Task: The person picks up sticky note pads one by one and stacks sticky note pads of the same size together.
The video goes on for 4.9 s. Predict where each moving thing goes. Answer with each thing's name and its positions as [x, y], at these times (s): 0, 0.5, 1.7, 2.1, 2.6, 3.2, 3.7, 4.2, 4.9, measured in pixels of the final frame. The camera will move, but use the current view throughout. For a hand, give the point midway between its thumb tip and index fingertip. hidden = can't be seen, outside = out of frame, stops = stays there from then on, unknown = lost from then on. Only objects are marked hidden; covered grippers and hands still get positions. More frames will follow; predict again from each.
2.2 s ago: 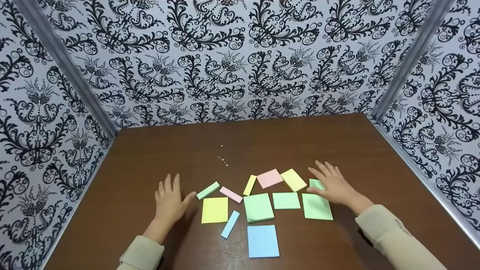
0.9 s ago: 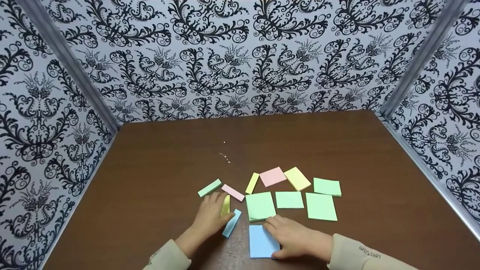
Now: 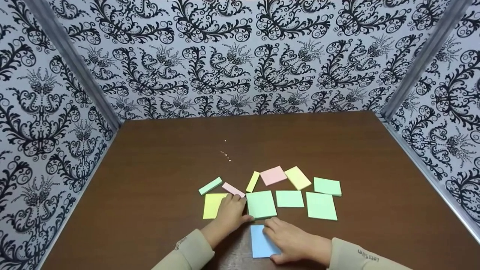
blue square sticky note pad: [265, 241] [270, 244] [292, 235] [295, 232] [293, 228] [290, 228] [291, 231] [293, 232] [292, 228]
right hand: [267, 246] [272, 249] [294, 238] [295, 236] [292, 231] [289, 229] [289, 234] [292, 236] [291, 231]

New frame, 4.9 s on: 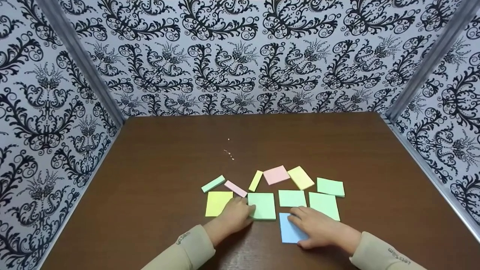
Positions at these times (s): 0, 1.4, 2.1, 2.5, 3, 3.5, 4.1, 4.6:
blue square sticky note pad: [295, 228] [295, 230] [292, 227] [287, 213] [268, 205] [262, 206] stops
right hand: [294, 231] [294, 232] [292, 230] [288, 216] [271, 208] [264, 209] stops

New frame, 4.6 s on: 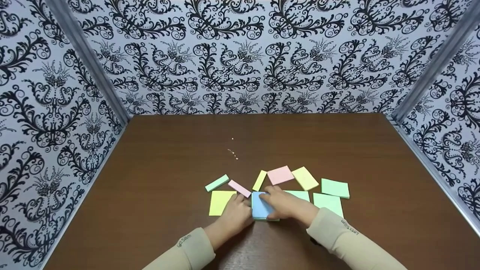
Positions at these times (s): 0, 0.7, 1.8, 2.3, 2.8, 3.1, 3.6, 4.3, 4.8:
right hand: [264, 208] [263, 208] [264, 208] [264, 208] [264, 209] [264, 209] [264, 209] [316, 191] [322, 210]

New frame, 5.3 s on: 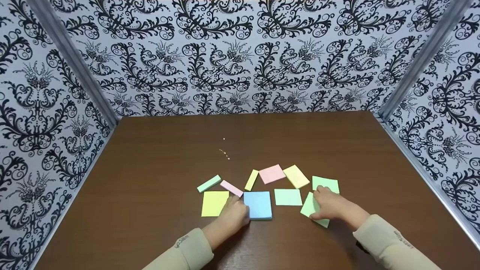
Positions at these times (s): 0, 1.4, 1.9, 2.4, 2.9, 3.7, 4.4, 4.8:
green square sticky note pad: [317, 210] [312, 215] [312, 216] [311, 216] [309, 216] [288, 204] [259, 205] [259, 204]
right hand: [314, 210] [312, 217] [313, 219] [312, 218] [311, 218] [289, 209] [262, 208] [261, 209]

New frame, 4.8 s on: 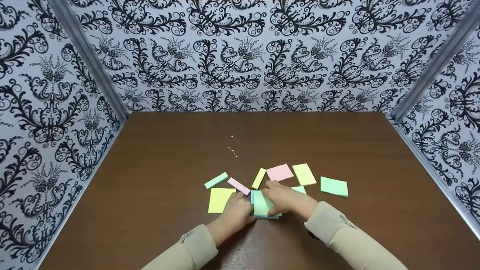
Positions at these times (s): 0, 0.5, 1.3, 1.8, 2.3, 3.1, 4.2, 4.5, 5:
left hand: [253, 216] [251, 215] [251, 215] [251, 216] [251, 216] [251, 215] [219, 203] stops

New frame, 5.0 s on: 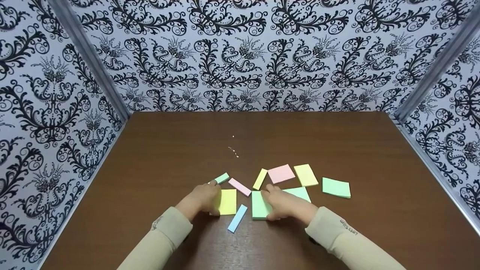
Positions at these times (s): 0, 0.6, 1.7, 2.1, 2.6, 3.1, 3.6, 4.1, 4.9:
yellow square sticky note pad: [223, 202] [223, 203] [223, 204] [223, 204] [222, 205] [224, 204] [224, 205] [230, 201] [264, 203]
left hand: [218, 206] [218, 207] [218, 208] [224, 206] [224, 207] [226, 207] [228, 210] [233, 200] [270, 201]
right hand: [266, 206] [266, 206] [265, 207] [266, 207] [265, 206] [266, 207] [266, 206] [267, 206] [287, 214]

